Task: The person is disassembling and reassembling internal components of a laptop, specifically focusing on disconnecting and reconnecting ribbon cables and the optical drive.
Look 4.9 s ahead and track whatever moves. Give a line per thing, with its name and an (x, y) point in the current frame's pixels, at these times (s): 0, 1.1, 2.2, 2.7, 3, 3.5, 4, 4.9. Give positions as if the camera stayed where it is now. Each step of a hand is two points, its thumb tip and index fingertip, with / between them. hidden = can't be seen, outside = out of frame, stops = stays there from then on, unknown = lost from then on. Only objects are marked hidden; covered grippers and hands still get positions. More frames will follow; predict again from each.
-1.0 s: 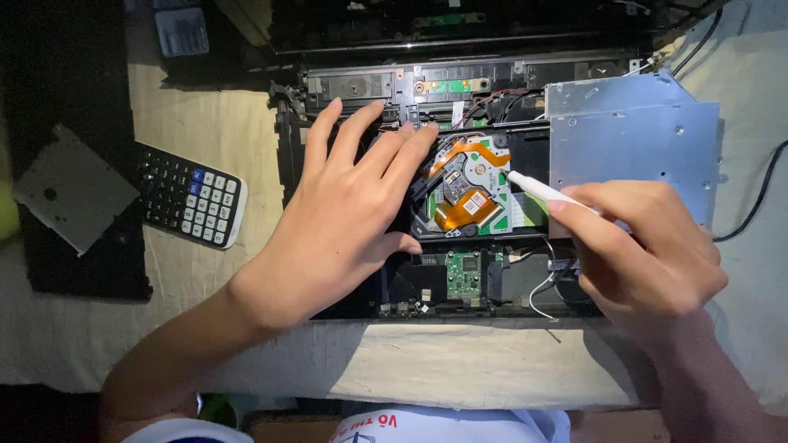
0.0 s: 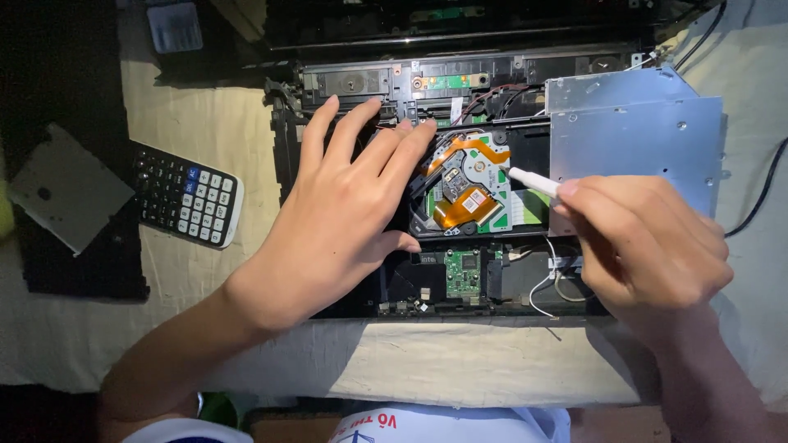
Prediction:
white pen-shaped tool: (542, 185) (548, 247) (525, 236) (524, 234) (527, 230) (525, 234) (518, 235) (524, 231)
right hand: (573, 192)/(567, 191) (537, 262)/(562, 248) (561, 235)/(533, 218) (529, 240)/(529, 218) (545, 231)/(542, 214) (545, 237)/(534, 219) (538, 248)/(524, 225) (542, 238)/(530, 219)

